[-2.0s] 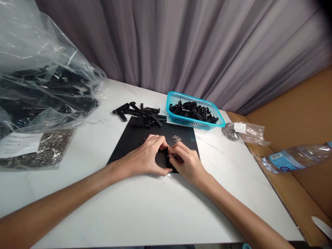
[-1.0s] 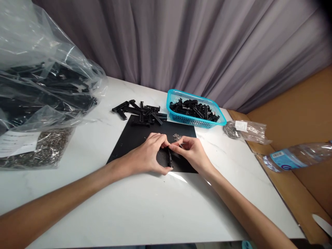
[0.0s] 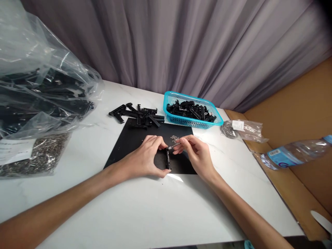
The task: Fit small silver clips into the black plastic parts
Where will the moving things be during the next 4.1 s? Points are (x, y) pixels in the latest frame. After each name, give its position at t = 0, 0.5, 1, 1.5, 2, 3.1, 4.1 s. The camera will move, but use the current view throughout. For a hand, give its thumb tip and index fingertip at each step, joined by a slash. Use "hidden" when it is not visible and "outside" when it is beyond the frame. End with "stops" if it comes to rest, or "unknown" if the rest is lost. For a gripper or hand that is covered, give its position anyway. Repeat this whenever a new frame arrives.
black plastic part: (168, 159) (168, 159) (166, 145) (174, 119) hidden hidden hidden
black plastic part: hidden hidden hidden hidden (138, 128) (148, 128) (151, 135)
thin metal tool: (175, 146) (174, 147) (176, 148) (182, 121) (165, 140) (170, 148) (174, 144)
left hand: (168, 172)/(164, 152) (168, 172)/(164, 153) (166, 156)/(163, 139) (153, 134)/(152, 125) (136, 129)/(138, 128) (154, 126)/(151, 114) (152, 123)/(157, 131)
right hand: (181, 139)/(178, 144) (179, 143)/(175, 148) (170, 148)/(172, 153) (174, 120)/(175, 121) (159, 140)/(162, 137) (172, 147)/(167, 149) (174, 145)/(170, 147)

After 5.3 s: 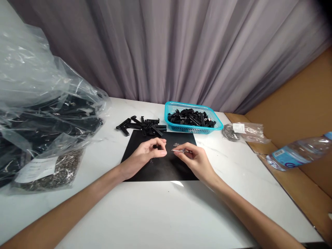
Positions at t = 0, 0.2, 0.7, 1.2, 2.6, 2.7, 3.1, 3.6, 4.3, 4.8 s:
black plastic part: (157, 147) (161, 151) (164, 155) (166, 154) (167, 157) (168, 158) (167, 158) (165, 152) stops
thin metal tool: (178, 150) (180, 151) (179, 150) (176, 158) (173, 165) (175, 161) (175, 161) (187, 151) (173, 157) (172, 159)
left hand: (167, 152)/(164, 153) (170, 154)/(168, 151) (170, 164)/(168, 154) (170, 166)/(171, 144) (167, 164)/(173, 147) (167, 164)/(174, 148) (168, 164)/(171, 149) (169, 163)/(165, 144) stops
right hand: (176, 152)/(174, 153) (176, 152)/(175, 148) (175, 152)/(175, 153) (170, 160)/(171, 162) (168, 168)/(170, 170) (168, 169)/(171, 167) (167, 169)/(174, 167) (187, 142)/(181, 158) (175, 154)/(172, 158) (173, 156)/(172, 161)

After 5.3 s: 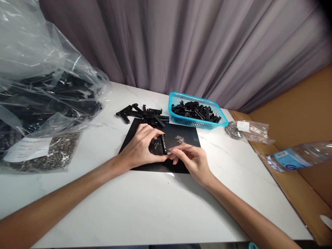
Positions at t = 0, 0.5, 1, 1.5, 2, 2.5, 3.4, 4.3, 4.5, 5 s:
thin metal tool: (173, 152) (174, 151) (172, 152) (172, 154) (172, 154) (194, 141) (183, 146) hidden hidden hidden
right hand: (174, 151)/(170, 155) (175, 146)/(171, 151) (173, 149)/(170, 154) (173, 150)/(170, 153) (173, 152)/(168, 158) (194, 134)/(186, 145) (180, 147)/(174, 140) (187, 135)/(186, 134) (190, 132)/(188, 131) (188, 129)/(187, 132)

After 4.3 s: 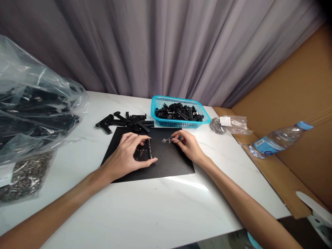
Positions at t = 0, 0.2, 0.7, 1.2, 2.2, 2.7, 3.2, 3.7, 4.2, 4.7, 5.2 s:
black plastic part: (150, 149) (150, 149) (150, 149) (150, 148) (151, 149) (151, 149) (153, 151) (157, 160) stops
left hand: (155, 158)/(150, 140) (155, 158)/(151, 140) (155, 158)/(151, 140) (156, 158)/(151, 139) (156, 159)/(152, 140) (156, 159)/(152, 140) (158, 163)/(154, 141) (161, 175)/(158, 150) (162, 175)/(156, 153) stops
right hand: (173, 139)/(172, 138) (175, 135)/(174, 134) (172, 133)/(172, 136) (169, 132)/(169, 134) (171, 133)/(168, 134) (178, 140)/(175, 142) (177, 142)/(173, 144) (169, 147)/(166, 150) (164, 150)/(162, 149) (160, 149)/(161, 150) (158, 151)/(158, 151)

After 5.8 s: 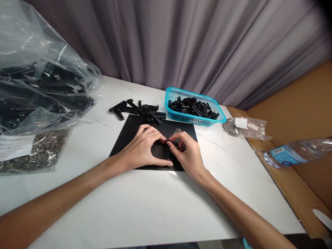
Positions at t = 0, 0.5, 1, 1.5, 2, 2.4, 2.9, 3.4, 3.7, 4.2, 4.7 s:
black plastic part: (168, 151) (169, 153) (168, 151) (168, 151) (167, 152) (168, 152) (167, 151) (166, 140) (180, 105) hidden hidden
thin metal tool: (174, 147) (173, 152) (177, 147) (180, 142) (176, 141) (176, 141) (185, 133) hidden hidden hidden hidden
left hand: (173, 167)/(166, 145) (171, 165)/(166, 146) (172, 165)/(167, 145) (172, 166)/(167, 145) (171, 166)/(167, 145) (172, 166)/(168, 146) (170, 164)/(168, 144) (169, 155)/(166, 132) (146, 126)/(147, 117) (130, 120)/(127, 109) (132, 120)/(125, 103)
right hand: (170, 143)/(170, 143) (172, 144)/(169, 149) (180, 139)/(170, 140) (182, 131)/(177, 142) (174, 140)/(174, 142) (172, 140)/(172, 144) (186, 129)/(180, 137) (165, 145)/(169, 149) (178, 108)/(178, 108) (168, 135)/(158, 130) (158, 135)/(153, 127)

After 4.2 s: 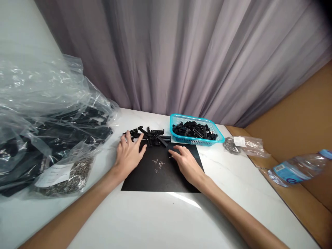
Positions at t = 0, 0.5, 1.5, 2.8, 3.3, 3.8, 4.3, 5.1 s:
black plastic part: hidden hidden (162, 147) (159, 141) (160, 150) (166, 154) (165, 155) (168, 157)
thin metal tool: hidden hidden hidden (172, 169) (175, 161) (179, 159) stops
left hand: (144, 143)/(142, 134) (146, 143)/(140, 129) (165, 153)/(164, 140) (160, 147)/(161, 136) (164, 151)/(171, 150) (171, 159)/(169, 155) (170, 163)/(169, 147) (169, 167)/(172, 143)
right hand: (177, 156)/(168, 151) (168, 155)/(163, 148) (176, 154)/(167, 152) (172, 165)/(168, 167) (175, 161)/(171, 161) (177, 158)/(174, 156) stops

